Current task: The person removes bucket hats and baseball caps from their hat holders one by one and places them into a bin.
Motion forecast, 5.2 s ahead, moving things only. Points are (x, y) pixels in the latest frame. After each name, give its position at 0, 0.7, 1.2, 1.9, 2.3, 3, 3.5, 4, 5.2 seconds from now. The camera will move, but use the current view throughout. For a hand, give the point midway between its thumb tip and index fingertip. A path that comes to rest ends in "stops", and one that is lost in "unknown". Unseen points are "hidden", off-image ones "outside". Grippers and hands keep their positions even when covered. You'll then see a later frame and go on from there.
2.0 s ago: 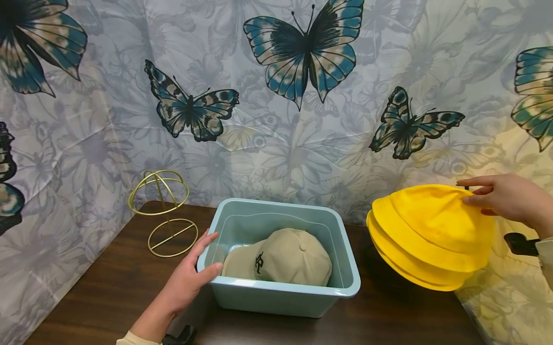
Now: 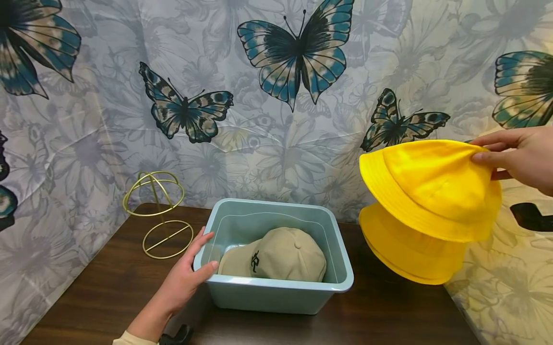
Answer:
yellow bucket hat with green sprout: (434, 188) (399, 171) (351, 179) (291, 206) (282, 219) (286, 227) (284, 234) (278, 242) (268, 251)
right hand: (484, 148) (453, 126) (396, 138) (336, 170) (326, 185) (327, 196) (324, 208) (313, 219) (289, 236)

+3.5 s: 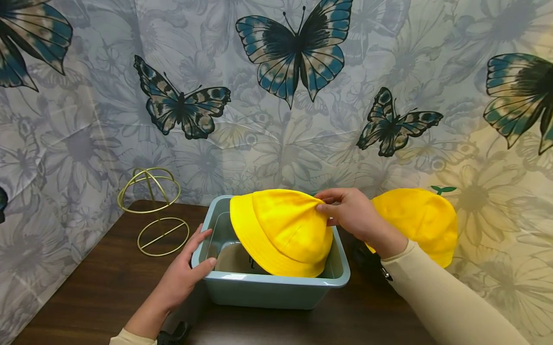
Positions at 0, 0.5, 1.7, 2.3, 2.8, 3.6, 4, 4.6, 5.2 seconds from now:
yellow bucket hat with green sprout: (283, 231) (276, 238) (266, 248) stops
right hand: (322, 205) (311, 216) (288, 233) (316, 222) (372, 217) (434, 227) (446, 227) (464, 220) (459, 204)

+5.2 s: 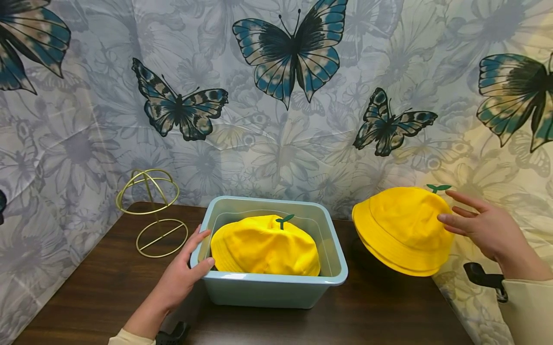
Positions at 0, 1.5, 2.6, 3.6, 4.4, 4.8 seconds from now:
yellow bucket hat with green sprout: (404, 227) (405, 227) (405, 227) (420, 213) (424, 197) (406, 189)
right hand: (453, 202) (432, 198) (438, 197) (461, 183) (469, 160) (448, 150)

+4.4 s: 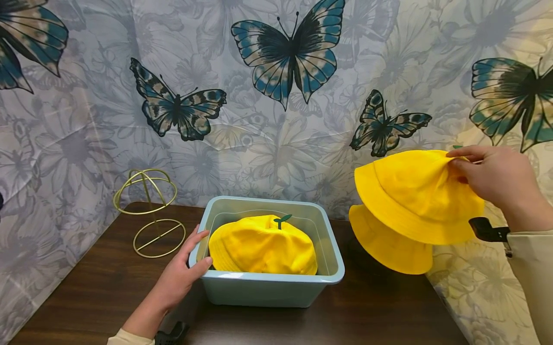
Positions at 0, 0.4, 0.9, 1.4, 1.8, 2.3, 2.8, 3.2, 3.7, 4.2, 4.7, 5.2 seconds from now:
yellow bucket hat with green sprout: (419, 196) (400, 188) (372, 187) (333, 196) (304, 201) (279, 205) (278, 217) (278, 223) (271, 225) (267, 231) stops
right hand: (462, 161) (442, 151) (408, 147) (370, 154) (343, 159) (323, 164) (320, 179) (315, 187) (301, 188) (289, 197) (281, 196) (283, 193)

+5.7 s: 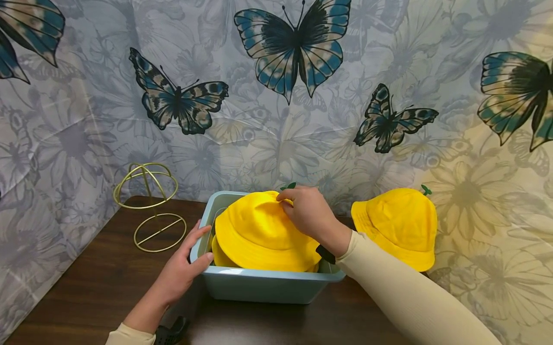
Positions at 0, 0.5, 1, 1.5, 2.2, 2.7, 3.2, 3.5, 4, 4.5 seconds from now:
right hand: (285, 205) (288, 197) (298, 207) (294, 257) (291, 265) (332, 244) (404, 214) (441, 206) (440, 202) (425, 198)

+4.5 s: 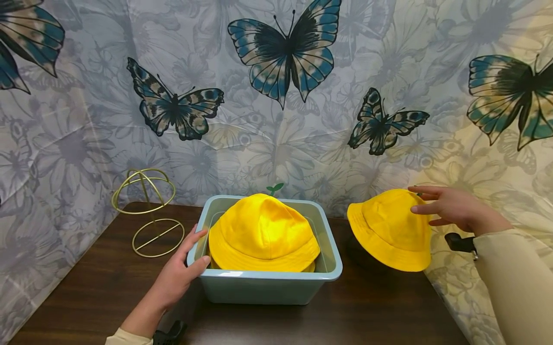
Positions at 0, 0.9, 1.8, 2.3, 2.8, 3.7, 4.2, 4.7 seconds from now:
yellow bucket hat with chin strap: (391, 228) (390, 229) (396, 225) (405, 219) (408, 198) (400, 166) (374, 148) (345, 138)
right hand: (418, 198) (415, 200) (424, 194) (431, 185) (440, 166) (441, 128) (416, 106) (384, 89)

